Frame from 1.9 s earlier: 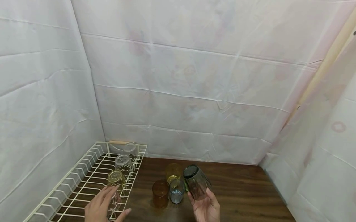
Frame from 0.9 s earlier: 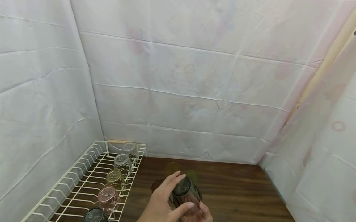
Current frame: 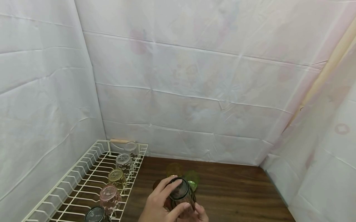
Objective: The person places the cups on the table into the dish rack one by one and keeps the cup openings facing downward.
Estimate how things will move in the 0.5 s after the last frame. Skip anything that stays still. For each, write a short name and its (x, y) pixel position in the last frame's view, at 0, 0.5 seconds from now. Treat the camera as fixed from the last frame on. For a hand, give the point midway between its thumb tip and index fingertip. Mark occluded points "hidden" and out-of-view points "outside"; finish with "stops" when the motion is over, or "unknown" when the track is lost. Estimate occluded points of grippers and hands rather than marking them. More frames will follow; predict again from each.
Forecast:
dark gray glass: (182, 195) (170, 192)
left hand: (185, 193) (173, 191)
right hand: (189, 205) (177, 198)

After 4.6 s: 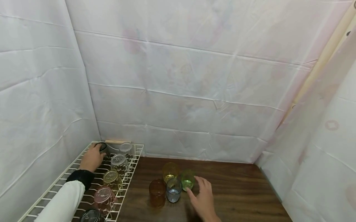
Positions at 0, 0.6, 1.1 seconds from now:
left hand: (99, 151) (100, 147) (114, 159)

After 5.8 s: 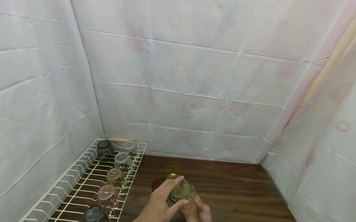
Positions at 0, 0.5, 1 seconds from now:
green glass: (184, 192) (179, 190) (157, 181)
left hand: (185, 190) (180, 187) (157, 177)
right hand: (188, 194) (183, 189) (184, 180)

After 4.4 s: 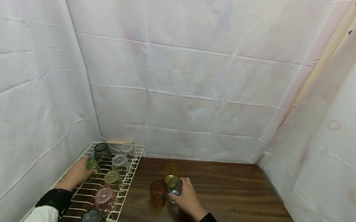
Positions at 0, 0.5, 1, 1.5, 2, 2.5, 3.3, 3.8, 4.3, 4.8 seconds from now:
blue glass: (175, 191) (175, 191) (175, 191) (175, 191) (177, 190) (180, 188) (185, 188) (184, 189) (181, 191) (174, 199)
left hand: (88, 166) (90, 164) (91, 163) (91, 163) (91, 162) (89, 162) (102, 187) (109, 190) (142, 188) (174, 194)
right hand: (172, 189) (172, 188) (171, 188) (171, 188) (175, 188) (183, 185) (190, 191) (189, 192) (186, 194) (177, 201)

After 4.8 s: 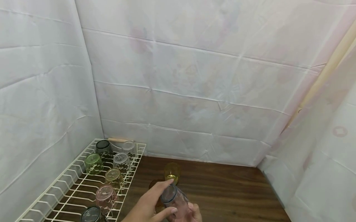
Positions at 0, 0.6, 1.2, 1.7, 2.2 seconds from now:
blue glass: (175, 200) (174, 200) (171, 200) (161, 196) (124, 181)
left hand: (175, 194) (175, 195) (172, 195) (160, 189) (123, 175)
right hand: (178, 202) (176, 202) (173, 202) (169, 198) (163, 199)

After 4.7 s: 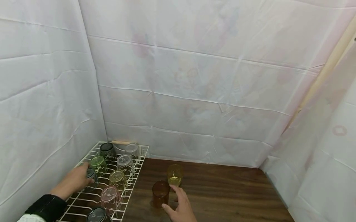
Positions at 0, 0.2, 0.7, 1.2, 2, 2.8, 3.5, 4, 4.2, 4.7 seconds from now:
amber brown glass: (161, 194) (161, 194) (161, 194) (161, 194) (161, 192) (160, 190) (174, 178) (180, 181) stops
left hand: (87, 175) (87, 174) (87, 174) (90, 173) (97, 169) (112, 182) (122, 186) (124, 190) (127, 190) (141, 195)
right hand: (164, 196) (164, 196) (164, 196) (163, 195) (158, 191) (161, 187) (180, 180) (188, 184) stops

